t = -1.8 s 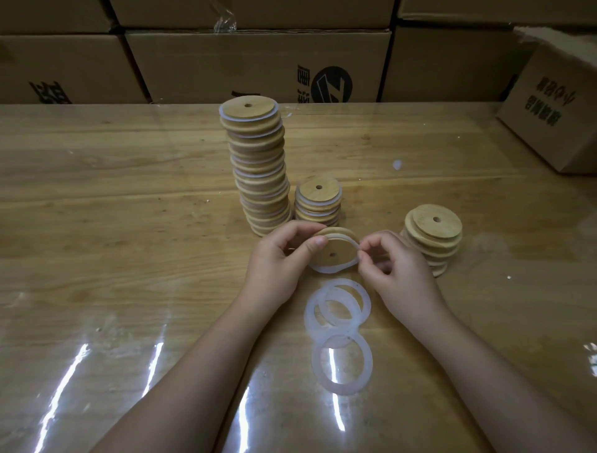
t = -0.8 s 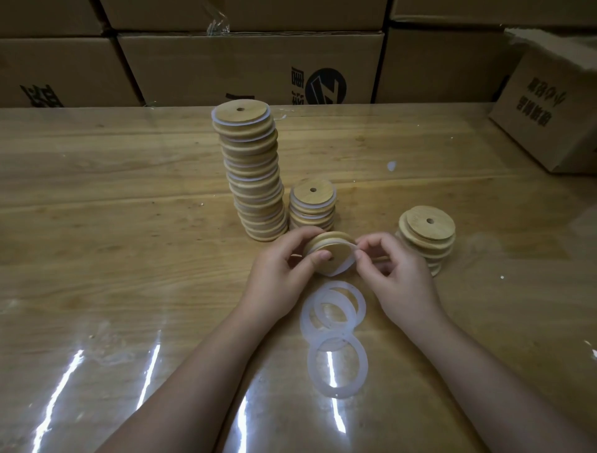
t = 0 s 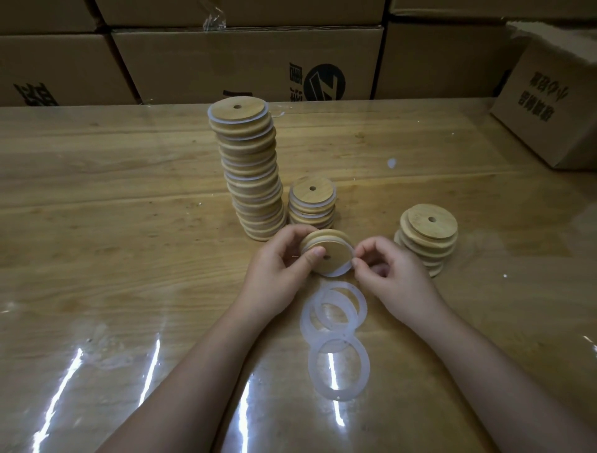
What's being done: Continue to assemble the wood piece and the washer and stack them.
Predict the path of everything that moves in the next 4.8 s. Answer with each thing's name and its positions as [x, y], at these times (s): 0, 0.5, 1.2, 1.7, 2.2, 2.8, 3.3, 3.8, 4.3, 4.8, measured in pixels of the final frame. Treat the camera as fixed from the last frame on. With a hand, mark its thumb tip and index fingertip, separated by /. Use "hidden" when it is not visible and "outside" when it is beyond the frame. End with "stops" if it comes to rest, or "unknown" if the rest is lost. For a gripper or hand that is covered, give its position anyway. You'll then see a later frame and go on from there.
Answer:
round wooden lid with hole: [327, 253] [326, 255] [327, 254] [331, 250] [330, 248] [331, 251] [334, 248] [332, 241] [329, 236] [317, 207]
translucent silicone washer: [329, 257] [327, 258] [327, 257] [331, 253] [330, 251] [331, 254] [334, 251] [332, 243] [329, 236] [317, 205]
left hand: [322, 250]/[322, 232] [331, 256]/[322, 238] [329, 254]/[323, 237] [325, 253]/[320, 233] [321, 249]/[322, 223] [326, 249]/[326, 223] [329, 261]/[324, 234] [321, 246]/[315, 225] [314, 240]/[305, 225] [299, 235]/[291, 201]
right hand: [350, 263]/[351, 261] [351, 262]/[350, 258] [351, 257]/[352, 257] [356, 251]/[355, 253] [355, 253]/[355, 252] [357, 254]/[354, 254] [358, 254]/[358, 255] [350, 262]/[354, 265] [350, 254]/[354, 252] [347, 262]/[335, 221]

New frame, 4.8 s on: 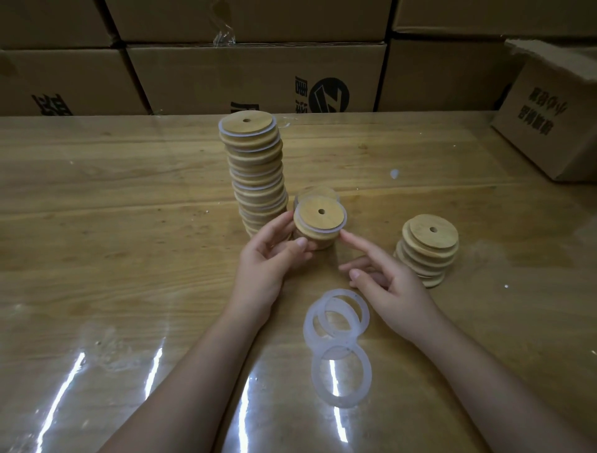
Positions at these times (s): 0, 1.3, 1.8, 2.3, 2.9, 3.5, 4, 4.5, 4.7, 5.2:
round wooden lid with hole: [321, 216] [315, 195] stops
translucent silicone washer: [321, 214] [315, 194] stops
round wooden lid with hole: [433, 233] [433, 233] [433, 233] [432, 232] [430, 232] [321, 239] [328, 246] [343, 259] [345, 264] [344, 264]
translucent silicone washer: [343, 313] [343, 313] [343, 313] [343, 313] [343, 313] [343, 313] [340, 310] [343, 273] [346, 276] [344, 267]
left hand: [303, 243]/[296, 210] [322, 256]/[330, 229] [317, 250]/[323, 234] [317, 250]/[323, 237] [328, 261]/[336, 268] [312, 243]/[311, 233] [321, 250]/[322, 232] [334, 262]/[333, 252] [333, 263]/[335, 265] [329, 254]/[332, 253]
right hand: [350, 270]/[338, 230] [348, 274]/[331, 233] [343, 277]/[332, 237] [406, 246]/[394, 229] [400, 242]/[415, 222] [358, 259]/[357, 243] [340, 285]/[342, 284] [359, 257]/[361, 258] stops

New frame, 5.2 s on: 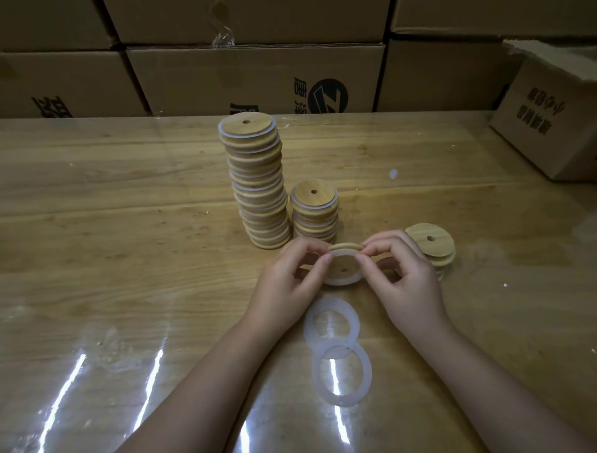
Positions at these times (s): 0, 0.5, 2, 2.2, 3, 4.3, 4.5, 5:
round wooden lid with hole: [343, 264] [345, 266] [340, 265] [339, 268] [331, 261] [330, 259] [332, 261] [330, 265]
translucent silicone washer: [343, 267] [346, 271] [341, 272] [340, 275] [332, 267] [332, 264] [335, 267] [333, 269]
left hand: [329, 254]/[331, 253] [328, 253]/[330, 253] [323, 252]/[327, 249] [332, 259]/[335, 253] [320, 248]/[322, 248] [317, 249]/[323, 234] [330, 255]/[331, 238] [328, 255]/[332, 238]
right hand: [358, 256]/[362, 257] [364, 252]/[364, 253] [358, 259]/[358, 261] [354, 262]/[354, 263] [353, 269]/[355, 267] [352, 273]/[353, 269] [356, 269]/[357, 265] [356, 270]/[358, 270]

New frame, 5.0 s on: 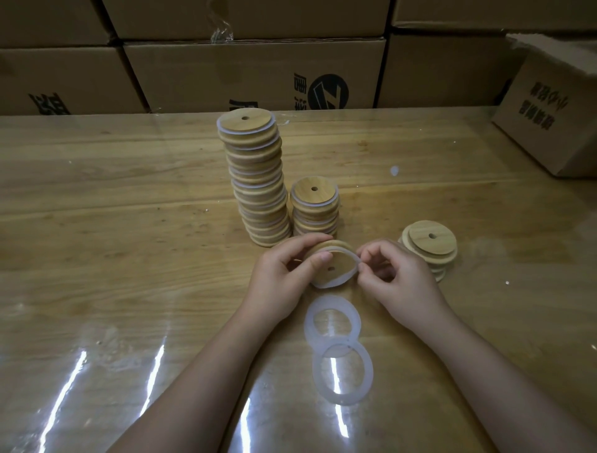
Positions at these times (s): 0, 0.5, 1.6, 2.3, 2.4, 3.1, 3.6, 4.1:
round wooden lid with hole: [331, 263] [330, 260] [334, 259] [334, 254] [334, 254] [333, 258] [344, 242] [311, 209]
translucent silicone washer: [334, 267] [332, 265] [336, 263] [334, 257] [334, 257] [333, 258] [344, 243] [311, 208]
left hand: [328, 253]/[332, 236] [326, 253]/[327, 233] [322, 254]/[324, 240] [320, 253]/[322, 237] [319, 254]/[321, 238] [326, 254]/[327, 232] [326, 254]/[333, 244] [297, 221]/[303, 218]
right hand: [357, 268]/[359, 268] [352, 267]/[356, 265] [357, 271]/[363, 271] [358, 263]/[359, 263] [359, 261]/[359, 262] [358, 262]/[358, 264] [370, 246]/[367, 249] [361, 249]/[356, 255]

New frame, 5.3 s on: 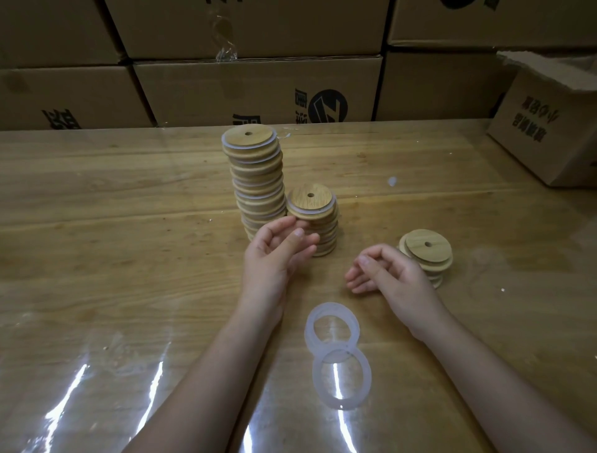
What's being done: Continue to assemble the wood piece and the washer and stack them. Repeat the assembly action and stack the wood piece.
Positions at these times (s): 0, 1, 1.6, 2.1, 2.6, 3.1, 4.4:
round wooden lid with hole: [427, 248] [424, 248] [357, 265] [327, 243] [343, 260] [344, 264] [344, 268]
translucent silicone washer: [341, 375] [341, 375] [341, 375] [342, 375] [331, 333] [348, 270] [346, 271]
left hand: [300, 230]/[296, 219] [324, 251]/[320, 221] [350, 273]/[348, 247] [320, 246]/[314, 244] [339, 263]/[337, 246] [335, 259]/[331, 252] [327, 251]/[328, 259]
right hand: [357, 259]/[353, 266] [398, 254]/[408, 229] [340, 283]/[341, 245] [322, 354]/[325, 334] [331, 307]/[338, 304] [361, 260]/[365, 261] [363, 258]/[366, 259]

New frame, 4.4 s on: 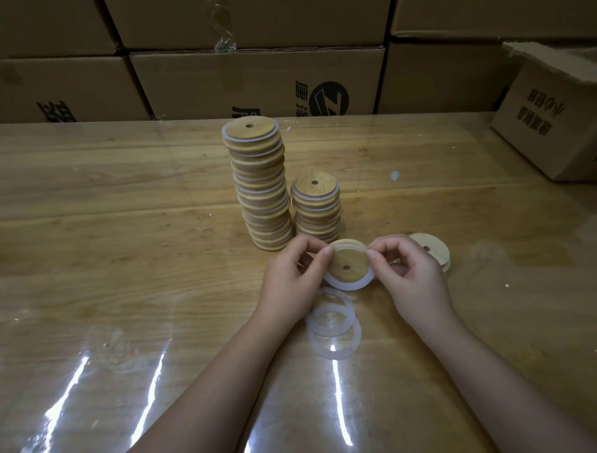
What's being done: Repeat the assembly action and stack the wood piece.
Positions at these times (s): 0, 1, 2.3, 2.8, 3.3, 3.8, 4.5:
left hand: [330, 247]/[331, 254] [335, 254]/[337, 250] [335, 253]/[339, 239] [328, 251]/[332, 238] [344, 262]/[344, 243] [337, 255]/[339, 240] [335, 254]/[338, 239]
right hand: [367, 253]/[369, 254] [357, 263]/[355, 261] [362, 261]/[364, 260] [360, 264]/[362, 266] [362, 267]/[362, 264] [364, 265]/[363, 266] [360, 270]/[362, 272]

